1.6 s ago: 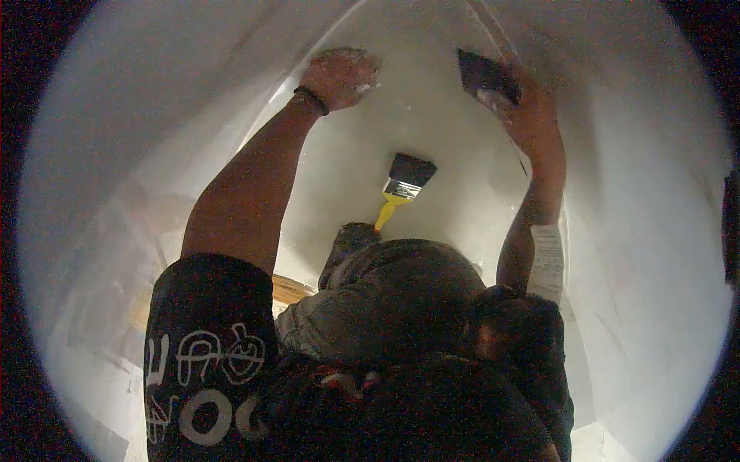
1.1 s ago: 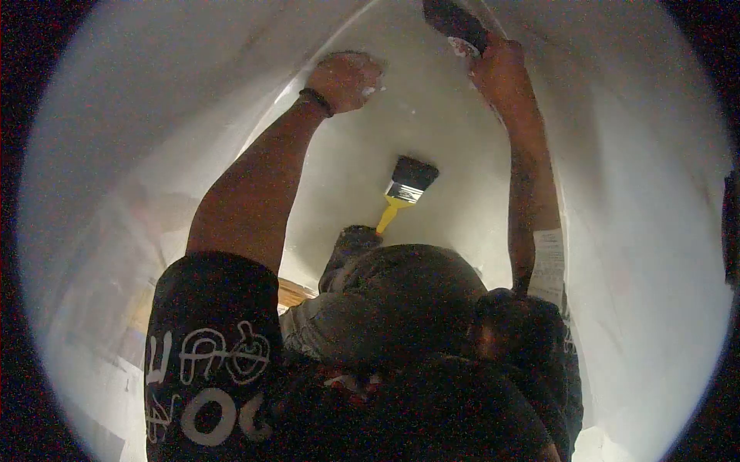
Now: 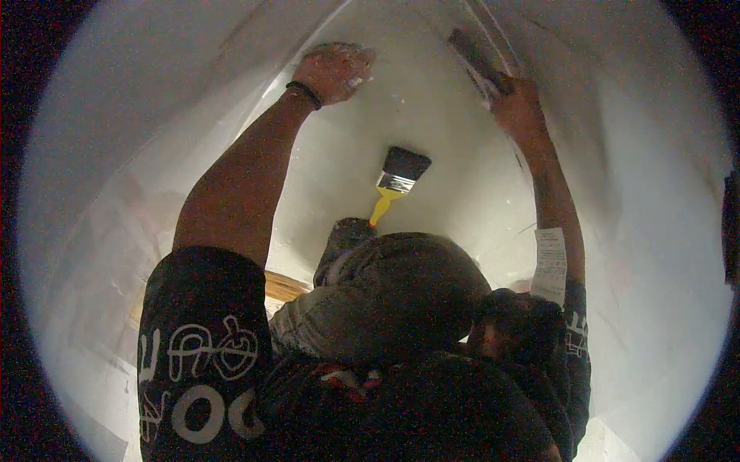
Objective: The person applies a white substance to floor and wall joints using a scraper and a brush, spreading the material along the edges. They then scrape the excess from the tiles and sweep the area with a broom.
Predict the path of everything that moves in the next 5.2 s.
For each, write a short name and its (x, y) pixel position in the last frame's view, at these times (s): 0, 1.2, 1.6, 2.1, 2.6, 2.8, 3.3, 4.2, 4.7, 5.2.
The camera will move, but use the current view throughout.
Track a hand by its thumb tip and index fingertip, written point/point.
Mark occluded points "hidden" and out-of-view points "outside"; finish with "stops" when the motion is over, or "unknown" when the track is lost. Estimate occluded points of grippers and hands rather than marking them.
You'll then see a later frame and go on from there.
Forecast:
blue steel scraper: (480, 64) (488, 75) (478, 69) (452, 98) (432, 95) (432, 95) (430, 87) (472, 76) (453, 44) (442, 15)
right hand: (488, 91)/(490, 78) (491, 100)/(502, 91) (508, 92)/(514, 81) (466, 111)/(495, 82) (440, 116)/(493, 96) (433, 115)/(487, 90) (420, 110)/(443, 74) (490, 106)/(492, 96) (469, 69)/(469, 56) (456, 38)/(463, 21)

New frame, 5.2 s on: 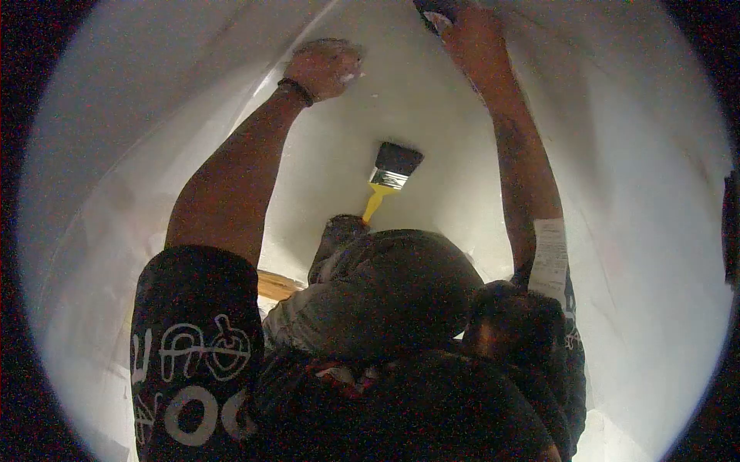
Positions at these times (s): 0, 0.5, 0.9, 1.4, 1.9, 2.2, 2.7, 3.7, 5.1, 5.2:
blue steel scraper: (435, 10) (438, 12) (442, 12) (458, 41) (433, 6) (458, 44) (423, 4) (464, 22) (439, 12) (434, 17)
right hand: (449, 34)/(455, 16) (443, 24)/(461, 12) (439, 33)/(456, 11) (472, 67)/(475, 52) (439, 34)/(444, 18) (465, 71)/(473, 54) (409, 21)/(426, 7) (469, 72)/(478, 58) (452, 48)/(458, 16) (442, 40)/(448, 11)

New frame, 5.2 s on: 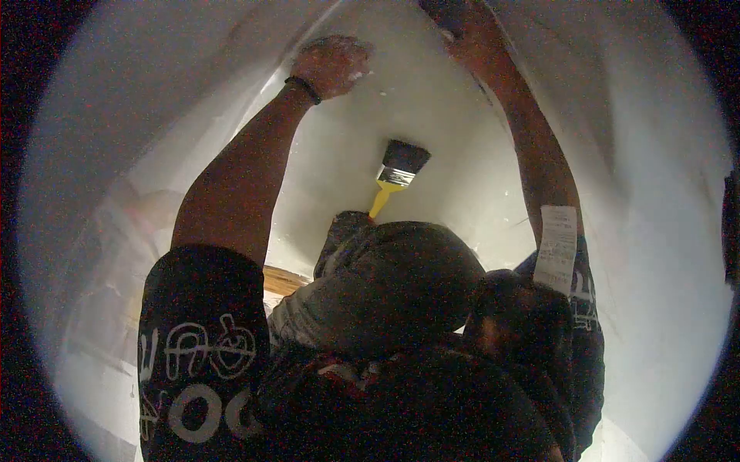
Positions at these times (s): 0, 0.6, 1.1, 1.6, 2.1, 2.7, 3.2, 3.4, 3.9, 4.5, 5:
blue steel scraper: (444, 14) (459, 37) (460, 35) (455, 210) (439, 205) (435, 192) (438, 201) (439, 203) (438, 203) (436, 200) (435, 197)
yellow-handled paintbrush: (395, 177) (395, 177) (395, 177) (395, 177) (395, 177) (489, 152) (395, 5) (456, 22) (344, 52) (343, 52) (385, 19)
left hand: (359, 74)/(368, 54) (355, 73)/(360, 55) (359, 77)/(367, 55) (354, 74)/(359, 55) (377, 124)/(397, 109) (473, 177)/(501, 171) (418, 13)/(418, 4) (476, 56)/(479, 32) (347, 67)/(333, 55) (358, 80)/(338, 64) outside
right hand: (452, 37)/(458, 8) (467, 71)/(460, 40) (462, 55)/(470, 36) (441, 234)/(442, 224) (425, 223)/(429, 223) (417, 215)/(426, 211) (427, 219)/(428, 227) (425, 222)/(425, 233) (428, 220)/(431, 225) (425, 219)/(425, 223) (424, 214)/(422, 223)

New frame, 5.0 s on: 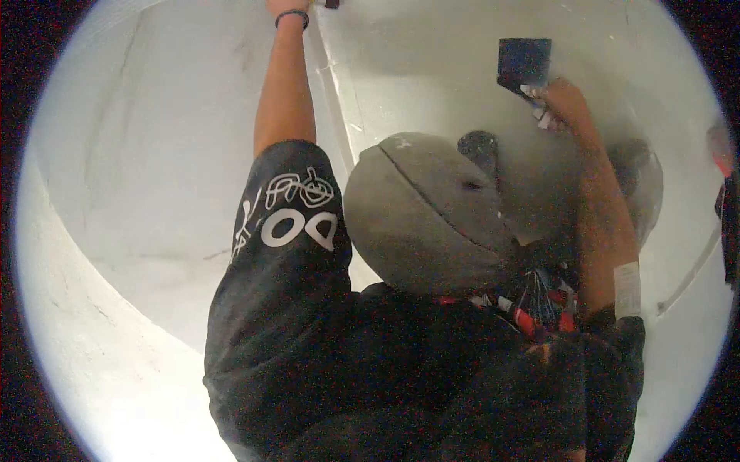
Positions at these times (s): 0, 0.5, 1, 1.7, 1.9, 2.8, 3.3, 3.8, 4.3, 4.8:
blue steel scraper: (524, 65) (523, 64) (525, 65) (529, 72) (525, 72) (539, 64) (521, 73) (470, 86) (493, 84) (546, 39)
yellow-handled paintbrush: (325, 3) (303, 42) (341, 127) (346, 125) (367, 193) (354, 193) (364, 177) (383, 107) (473, 84) (390, 104)
left hand: outside (307, 33)/(305, 35) (341, 124)/(336, 123) (345, 130)/(343, 127) (362, 183)/(358, 184) (357, 195)/(351, 192) (370, 187)/(362, 183) (405, 109)/(406, 91) (488, 96)/(486, 100) (401, 73)/(409, 75)
right hand: (529, 90)/(549, 108) (531, 89)/(550, 100) (530, 90)/(546, 99) (533, 100)/(551, 108) (526, 100)/(545, 114) (546, 103)/(551, 98) (524, 104)/(537, 112) (505, 125)/(515, 128) (490, 135)/(493, 77) (559, 58)/(567, 35)

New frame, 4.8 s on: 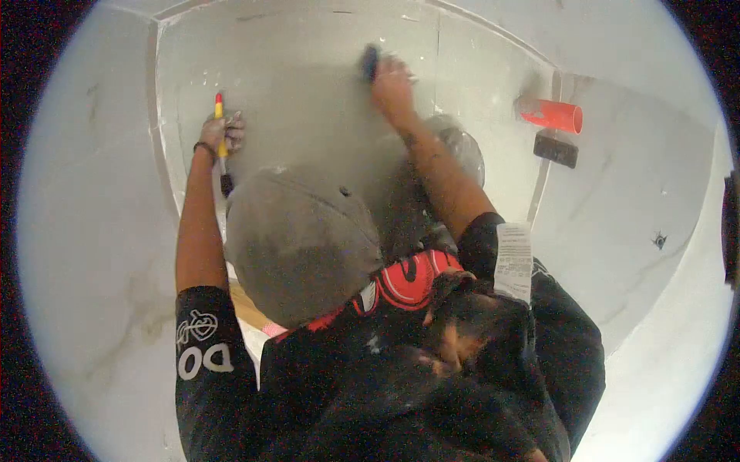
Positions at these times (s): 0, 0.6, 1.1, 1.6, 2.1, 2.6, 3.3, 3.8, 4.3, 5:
blue steel scraper: (370, 64) (350, 96) (383, 33) (375, 38) (373, 39) (386, 37) (393, 21) (365, 29) (371, 17) (404, 27)
right hand: (379, 77)/(388, 58) (371, 101)/(376, 85) (375, 57)/(384, 45) (385, 48)/(396, 40) (388, 56)/(392, 43) (393, 60)/(396, 45) (398, 36)/(398, 26) (387, 36)/(372, 21) (384, 26)/(378, 10) (420, 36)/(416, 27)

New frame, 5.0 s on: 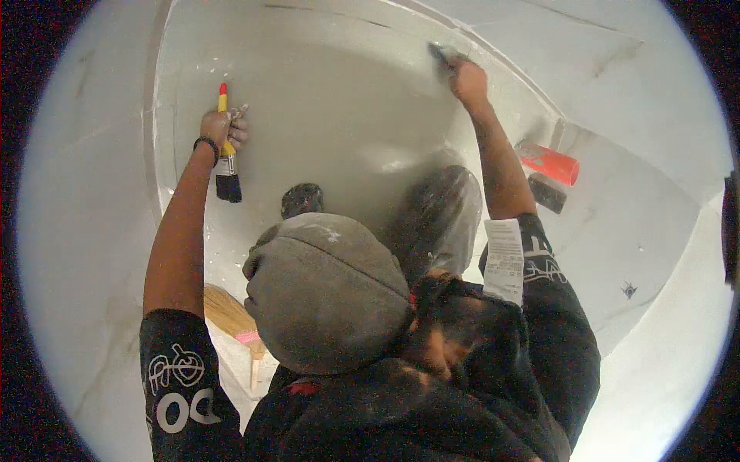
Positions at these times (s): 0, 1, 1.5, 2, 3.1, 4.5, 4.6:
blue steel scraper: (438, 55) (429, 90) (459, 89) (503, 99) (466, 172) (435, 236) (432, 234)
yellow-handled paintbrush: (227, 147) (225, 146) (223, 147) (224, 147) (221, 145) (252, 300) (247, 284)
left hand: (236, 110)/(244, 111) (236, 108)/(243, 111) (232, 110)/(241, 108) (233, 109)/(242, 107) (231, 106)/(242, 106) (259, 302)/(259, 304) (257, 289)/(257, 291)
right hand: (452, 69)/(450, 58) (439, 110)/(440, 97) (469, 107)/(473, 106) (495, 109)/(497, 109) (469, 187)/(471, 168) (427, 233)/(431, 221) (422, 237)/(430, 221)

